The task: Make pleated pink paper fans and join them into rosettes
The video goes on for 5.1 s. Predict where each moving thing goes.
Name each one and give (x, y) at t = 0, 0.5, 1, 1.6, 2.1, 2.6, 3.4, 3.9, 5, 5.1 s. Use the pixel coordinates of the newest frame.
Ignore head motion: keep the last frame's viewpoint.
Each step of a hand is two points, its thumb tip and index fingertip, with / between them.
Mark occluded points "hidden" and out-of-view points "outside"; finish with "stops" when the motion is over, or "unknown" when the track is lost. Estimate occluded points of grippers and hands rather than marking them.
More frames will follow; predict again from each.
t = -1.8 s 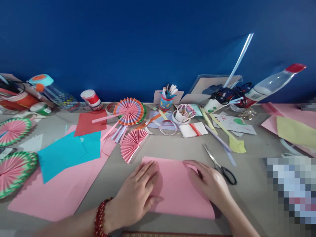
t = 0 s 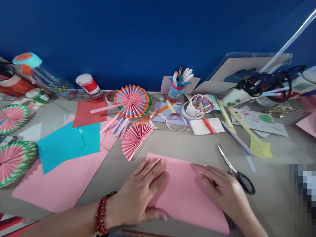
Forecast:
pink paper sheet: (184, 194) (182, 191) (181, 192) (180, 191) stops
left hand: (166, 221)/(169, 174) (160, 226)/(175, 184) (160, 222)/(176, 182) (159, 222)/(175, 183) (157, 231)/(174, 184) outside/(178, 193) outside/(183, 228) outside/(184, 232) outside/(183, 227) outside/(178, 223)
right hand: (206, 175)/(193, 167) (210, 180)/(197, 169) (215, 180)/(201, 168) (214, 180)/(202, 168) (200, 185)/(202, 173) (196, 190)/(202, 173) (195, 191)/(202, 175) (192, 224)/(186, 199) outside/(189, 220) outside/(190, 220)

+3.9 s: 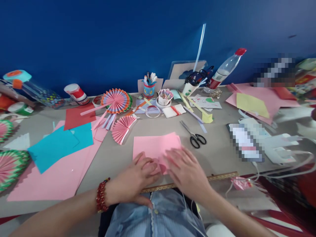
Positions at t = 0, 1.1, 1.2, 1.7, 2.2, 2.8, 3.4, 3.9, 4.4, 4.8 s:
pink paper sheet: (158, 153) (158, 154) (159, 154) (158, 155) (153, 144) (156, 147) (152, 153) (154, 155) (155, 157) (163, 147)
left hand: (153, 206)/(164, 174) (160, 214)/(165, 174) (157, 212)/(161, 173) (132, 206)/(137, 174) (133, 191)/(136, 163) (134, 193)/(138, 164) (131, 136)/(130, 143) (133, 138)/(130, 145) (137, 139)/(137, 143) (144, 146)/(139, 152)
right hand: (168, 168)/(163, 156) (173, 184)/(168, 168) (174, 183)/(168, 168) (175, 186)/(171, 167) (171, 168)/(167, 148) (146, 135)/(148, 127) (147, 135)/(149, 136) (143, 135)/(148, 138) (139, 138)/(141, 140) (148, 125)/(150, 128)

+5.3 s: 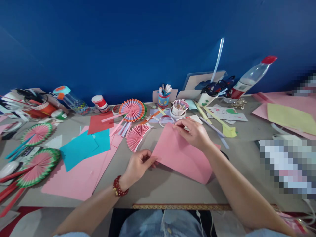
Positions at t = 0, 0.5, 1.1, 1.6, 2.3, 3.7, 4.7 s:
pink paper sheet: (183, 155) (181, 153) (178, 151) (175, 152) (174, 152) (180, 164) (173, 154)
left hand: (158, 156)/(156, 162) (155, 152)/(155, 158) (153, 150)/(153, 153) (152, 153)/(152, 162) (154, 155)/(154, 160) (157, 157)/(156, 147) (157, 174)/(159, 160)
right hand: (176, 126)/(177, 129) (179, 126)/(179, 129) (179, 125)/(180, 128) (177, 125)/(179, 128) (177, 124)/(178, 128) (170, 136)/(171, 137) (160, 168)/(153, 156)

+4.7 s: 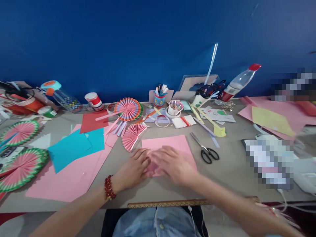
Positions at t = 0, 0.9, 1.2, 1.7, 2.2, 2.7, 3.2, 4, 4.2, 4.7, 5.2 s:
pink paper sheet: (168, 153) (168, 155) (166, 156) (168, 156) (168, 156) (166, 159) (166, 160) (167, 160) (166, 160) (164, 158) (164, 158)
pale lavender craft knife: (204, 128) (204, 128) (204, 128) (204, 128) (205, 126) (213, 142) (210, 155) (204, 162) (207, 165) (210, 178) (211, 185)
left hand: (152, 172)/(154, 159) (152, 173)/(155, 158) (152, 173)/(154, 159) (151, 173)/(155, 158) (147, 168)/(152, 154) (147, 166)/(153, 158) (169, 165)/(168, 144) (169, 165)/(167, 142) (169, 165)/(167, 142) (177, 176)/(185, 164) (178, 179)/(187, 166)
right hand: (155, 167)/(149, 155) (198, 185)/(200, 164) (176, 164)/(173, 147) (197, 142)/(194, 136) (208, 128)/(207, 128) (220, 147)/(214, 143) (214, 158)/(209, 153) (213, 167)/(204, 158) (214, 169)/(206, 160) (223, 184)/(210, 173) (224, 190)/(210, 179)

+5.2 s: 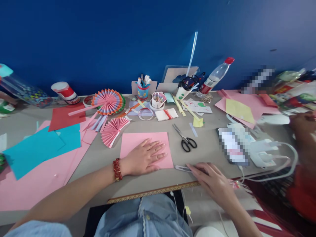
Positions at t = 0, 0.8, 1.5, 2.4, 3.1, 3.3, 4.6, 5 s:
pale lavender craft knife: (188, 170) (185, 174) (175, 175) (163, 175) (159, 177) (155, 176) (195, 128) (198, 128)
left hand: (159, 169)/(168, 155) (159, 169)/(168, 156) (159, 169)/(168, 155) (157, 162)/(166, 148) (147, 155)/(155, 143) (147, 155)/(155, 143) (147, 158)/(154, 144) (144, 170)/(149, 148)
right hand: (199, 173)/(188, 165) (196, 180)/(185, 170) (187, 180)/(176, 171) (174, 181)/(165, 171) (169, 182)/(160, 172) (163, 182)/(155, 172) (202, 131)/(197, 126) (162, 139)/(160, 129)

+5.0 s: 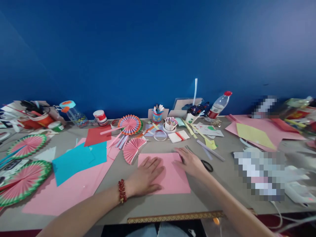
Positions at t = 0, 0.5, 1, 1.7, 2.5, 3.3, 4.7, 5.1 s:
pink paper sheet: (163, 173) (170, 174) (139, 152) (112, 140) (113, 134) stops
pink paper sheet: hidden hidden (170, 177) (170, 177) (161, 177) (162, 178) (161, 173) (160, 175)
small pleated pink paper fan: (133, 149) (133, 149) (133, 149) (133, 149) (133, 149) (134, 139) (119, 143) (119, 143)
left hand: (162, 188)/(166, 167) (150, 163)/(152, 158) (117, 149)/(116, 154) (94, 144)/(93, 143) (138, 159)/(144, 158) (134, 136)/(133, 132) (150, 192)/(153, 165) (150, 191)/(153, 166)
right hand: (177, 159)/(174, 150) (179, 154)/(185, 157) (177, 153)/(182, 158) (181, 156)/(179, 157) (174, 154)/(170, 156) (174, 154)/(170, 156) (176, 154)/(170, 152) (187, 139)/(183, 139)

